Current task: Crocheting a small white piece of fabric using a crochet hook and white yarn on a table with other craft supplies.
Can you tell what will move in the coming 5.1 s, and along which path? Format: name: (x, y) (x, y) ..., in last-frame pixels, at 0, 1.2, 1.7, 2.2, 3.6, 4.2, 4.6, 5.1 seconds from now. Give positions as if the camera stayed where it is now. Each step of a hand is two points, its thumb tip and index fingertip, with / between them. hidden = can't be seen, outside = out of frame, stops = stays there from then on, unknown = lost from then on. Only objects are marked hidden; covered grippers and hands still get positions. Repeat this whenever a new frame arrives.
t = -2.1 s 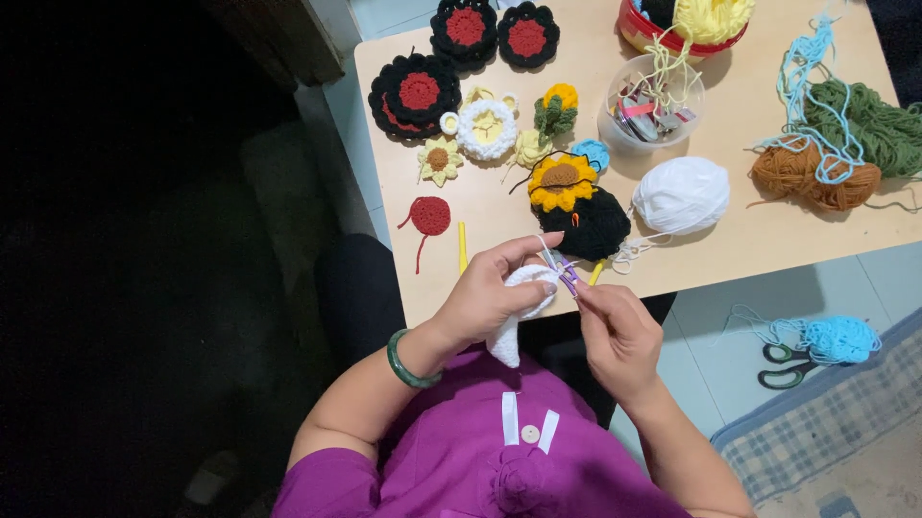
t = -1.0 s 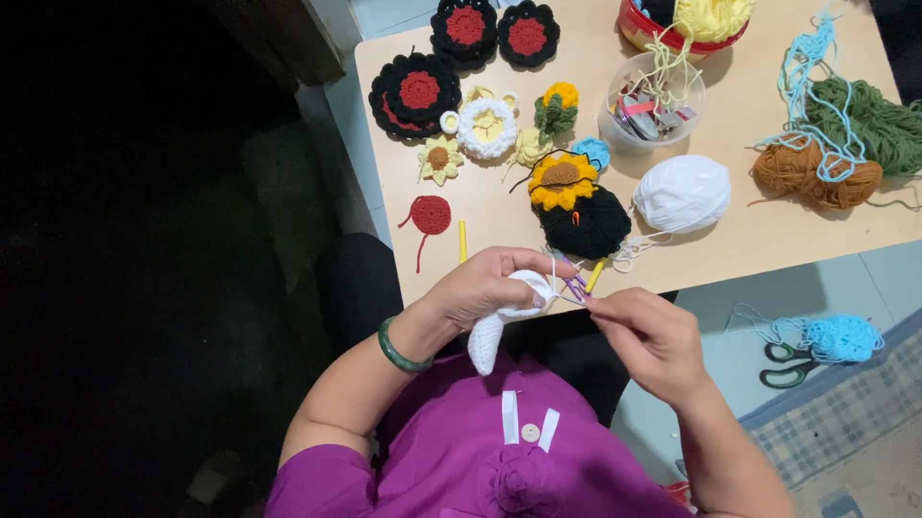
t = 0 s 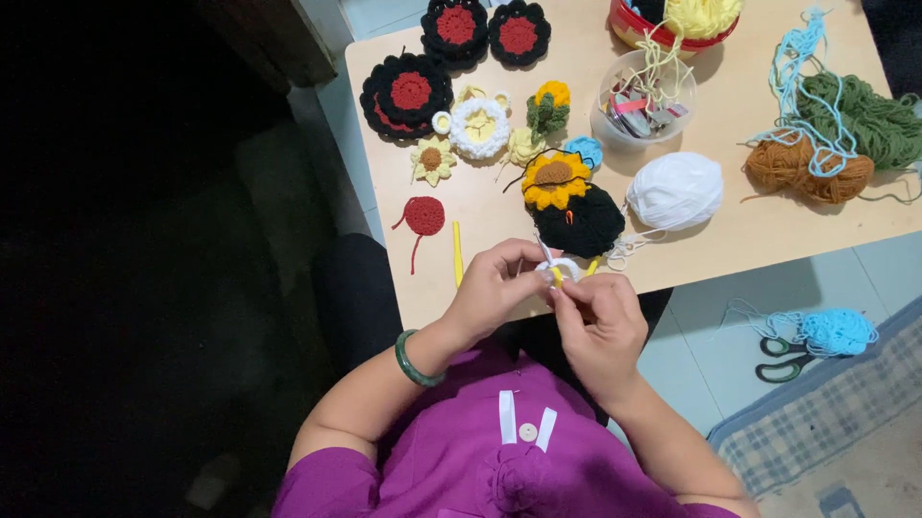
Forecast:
white crocheted piece: (559, 269) (537, 269) (531, 280) (526, 254) (534, 297) (542, 305) (540, 310) (545, 324)
yellow crochet hook: (558, 276) (513, 267) (510, 257) (506, 243) (515, 257) (523, 262) (526, 268) (534, 271)
orange stitch marker: (568, 217) (590, 215) (554, 257) (545, 281) (550, 289) (559, 280) (541, 271) (545, 269)
left hand: (550, 277)/(552, 259) (516, 231)/(509, 214) (537, 267)/(536, 254) (533, 287)/(540, 289) (530, 256)/(537, 223) (520, 268)/(530, 255) (523, 275)/(533, 260) (531, 275)/(542, 261)
right hand: (558, 287)/(565, 281) (598, 209)/(598, 209) (562, 255)/(559, 252) (547, 283)/(546, 274) (555, 291)/(553, 293) (560, 278)/(560, 282) (542, 281)/(543, 282) (548, 279)/(553, 288)

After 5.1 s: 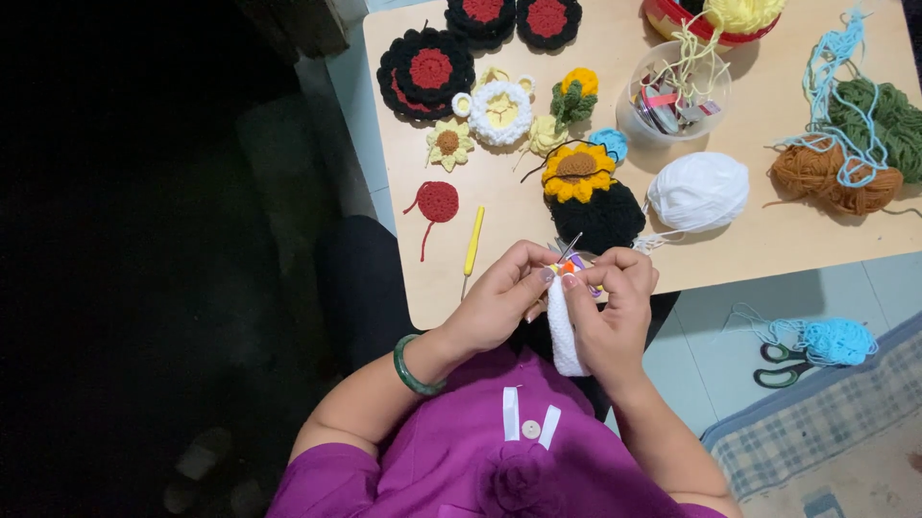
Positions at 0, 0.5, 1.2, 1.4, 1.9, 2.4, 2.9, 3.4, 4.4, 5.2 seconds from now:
white crocheted piece: (563, 324) (565, 324) (565, 323) (565, 324) (558, 328) (541, 338) (575, 288) (566, 285) (578, 257) (592, 261)
yellow crochet hook: (553, 268) (556, 269) (557, 268) (557, 270) (542, 288) (545, 298) (572, 295) (548, 297) (553, 268) (611, 306)
orange stitch marker: (568, 268) (568, 268) (570, 264) (572, 264) (576, 277) (571, 294) (580, 288) (579, 291) (583, 262) (600, 267)
left hand: (550, 272)/(562, 258) (550, 275)/(560, 263) (553, 276)/(564, 263) (551, 277)/(563, 263) (564, 293)/(569, 267) (566, 302)/(573, 285) (570, 304)/(577, 290) (561, 300)/(571, 292) (560, 276)/(561, 256) (583, 285)/(587, 244)
right hand: (569, 277)/(573, 287) (564, 275)/(575, 287) (570, 273)/(575, 285) (573, 276)/(576, 286) (590, 282)/(574, 300) (584, 289)/(585, 301) (590, 290)/(591, 300) (588, 292)/(589, 305) (596, 272)/(609, 267) (596, 302)/(611, 290)

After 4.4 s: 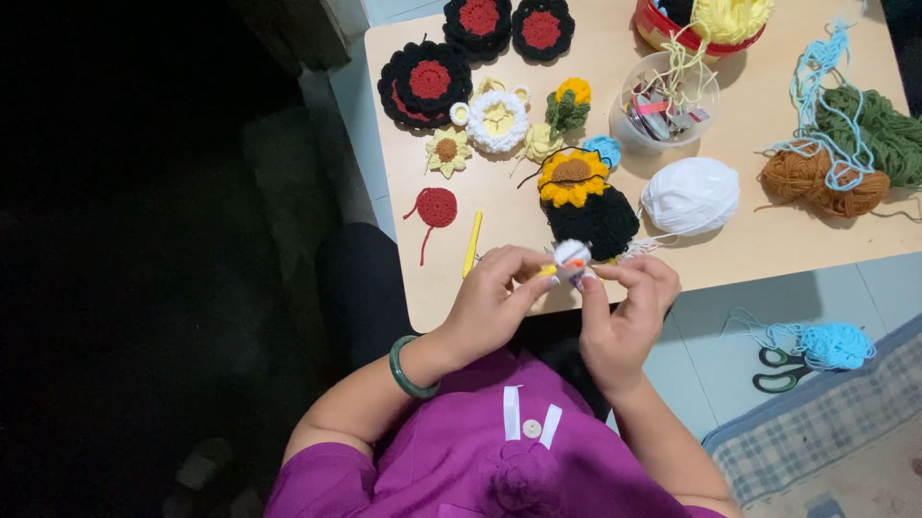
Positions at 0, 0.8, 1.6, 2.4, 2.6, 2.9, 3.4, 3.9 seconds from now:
white crocheted piece: (571, 259) (585, 263) (547, 324) (543, 334) (539, 331) (545, 313) (546, 327) (535, 336)
yellow crochet hook: (547, 270) (604, 307) (644, 294) (637, 298) (636, 313) (638, 331) (638, 299) (672, 317)
orange stitch marker: (576, 265) (592, 269) (605, 287) (586, 295) (583, 302) (577, 296) (594, 312) (579, 323)
left hand: (554, 278)/(555, 258) (576, 287)/(580, 247) (551, 290)/(556, 270) (585, 304)/(588, 260) (583, 302)/(588, 261) (571, 295)/(580, 258) (567, 307)/(582, 280) (552, 310)/(575, 287)
right hand: (589, 274)/(602, 269) (588, 303)/(603, 291) (620, 294)/(625, 285) (621, 301)/(620, 287) (600, 312)/(604, 300) (585, 310)/(582, 299) (610, 305)/(616, 301) (624, 321)/(626, 323)

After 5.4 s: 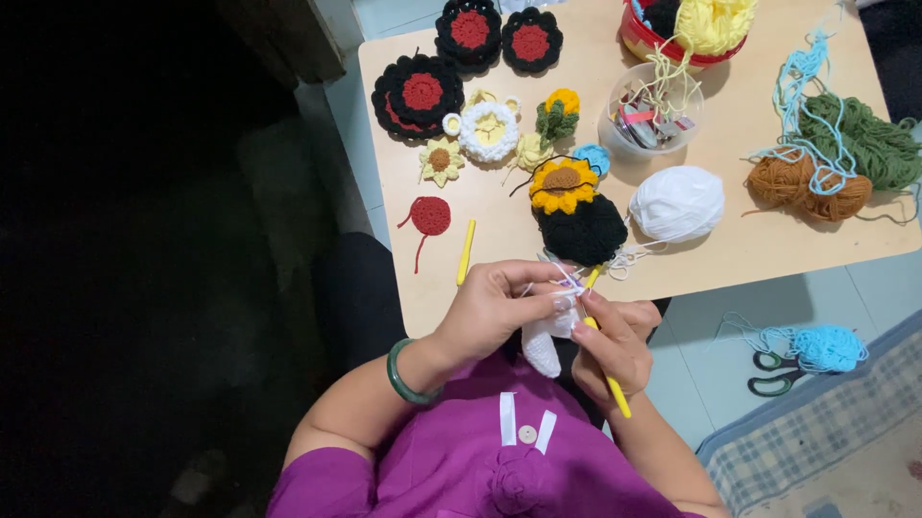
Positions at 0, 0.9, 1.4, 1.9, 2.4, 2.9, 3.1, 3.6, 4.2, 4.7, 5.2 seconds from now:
white crocheted piece: (546, 334) (550, 306) (549, 322) (526, 337) (535, 336) (543, 330) (537, 321) (529, 324) (523, 329) (537, 330) (528, 339)
yellow crochet hook: (604, 360) (666, 331) (641, 352) (628, 350) (628, 346) (631, 341) (632, 336) (641, 341) (662, 325) (653, 325) (666, 336)
orange stitch marker: hidden (574, 308) (575, 309) (567, 313) (573, 310) (579, 308) (569, 303) (560, 307) (556, 318) (581, 318) (568, 334)
left hand: (570, 300)/(572, 270) (557, 289)/(567, 269) (557, 320)/(576, 285) (561, 304)/(595, 269) (577, 309)/(587, 260) (583, 300)/(589, 252) (566, 295)/(566, 242) (558, 299)/(563, 249) (558, 307)/(574, 267) (573, 313)/(580, 272) (552, 315)/(573, 288)
right hand: (583, 337)/(565, 335) (638, 323)/(618, 326) (611, 333)/(586, 335) (599, 326)/(574, 338) (600, 333)/(578, 327) (602, 325)/(590, 326) (611, 327)/(596, 321) (617, 336)/(600, 330) (650, 324)/(631, 323) (633, 322)/(614, 316) (635, 335)/(619, 335)

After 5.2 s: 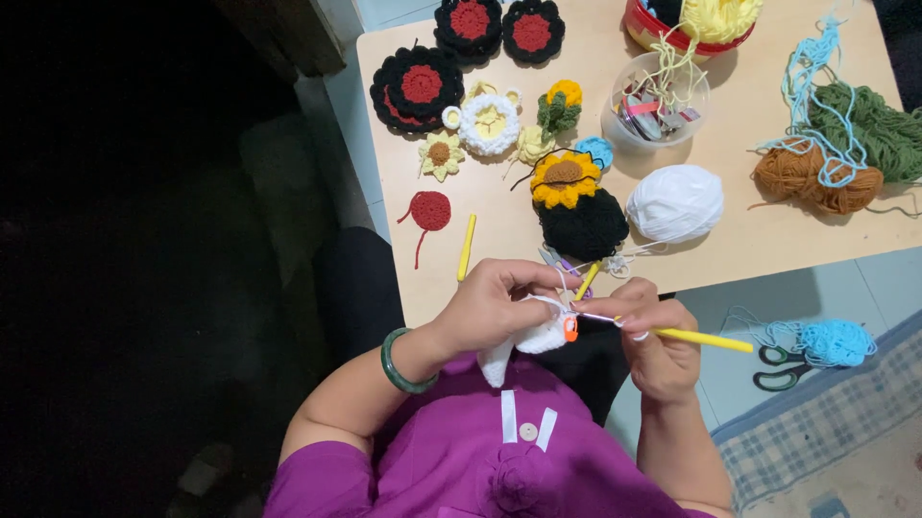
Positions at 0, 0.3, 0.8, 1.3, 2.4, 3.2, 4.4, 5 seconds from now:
white crocheted piece: (530, 335) (539, 327) (554, 315) (533, 325) (553, 325) (553, 329) (524, 328) (536, 327)
yellow crochet hook: (671, 332) (659, 362) (622, 367) (649, 365) (669, 340) (612, 356) (665, 321) (662, 316)
orange stitch marker: (571, 329) (571, 320) (580, 304) (569, 315) (582, 328) (595, 304) (557, 322) (573, 318)
white yarn ball: (674, 203) (674, 203) (674, 203) (674, 203) (662, 226) stops
left hand: (555, 311)/(576, 283) (553, 306)/(573, 274) (563, 297)/(571, 254) (553, 307)/(571, 268) (534, 351)/(576, 268) (588, 311)/(593, 243) (568, 314)/(586, 261) (563, 300)/(576, 255)
right hand: (639, 331)/(623, 331) (610, 347)/(599, 339) (588, 336)/(579, 330) (618, 348)/(592, 344) (649, 346)/(630, 347) (581, 336)/(579, 337) (652, 328)/(631, 323) (646, 316)/(625, 310)

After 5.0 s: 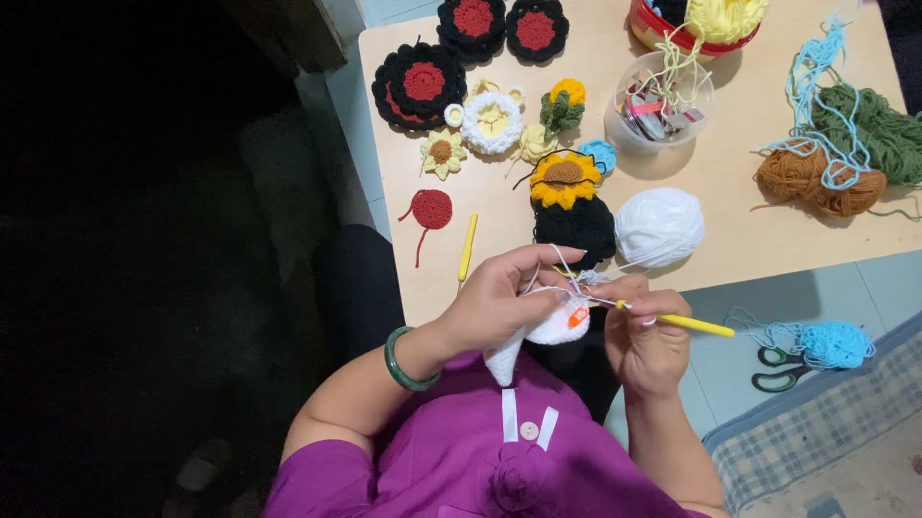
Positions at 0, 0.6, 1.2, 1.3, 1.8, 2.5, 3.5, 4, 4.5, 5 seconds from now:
white crocheted piece: (539, 327) (546, 320) (542, 332) (537, 326) (552, 324) (547, 325) (554, 329) (544, 331) (554, 315) (547, 327)
yellow crochet hook: (666, 317) (661, 357) (639, 362) (658, 359) (653, 351) (654, 347) (666, 325) (676, 321) (657, 358) (615, 359)
left hand: (566, 299)/(579, 254) (556, 295)/(575, 251) (568, 312)/(588, 265) (561, 308)/(580, 256) (563, 303)/(588, 260) (578, 311)/(583, 257) (581, 313)/(591, 268) (564, 304)/(579, 278) (564, 296)/(577, 269) (578, 308)/(592, 266)
right hand: (650, 316)/(628, 310) (617, 338)/(601, 330) (611, 353)/(588, 342) (627, 358)/(602, 342) (626, 347)/(602, 333) (626, 344)/(608, 342) (647, 324)/(623, 321) (656, 320)/(635, 324) (615, 335)/(602, 331) (587, 359)/(578, 335)

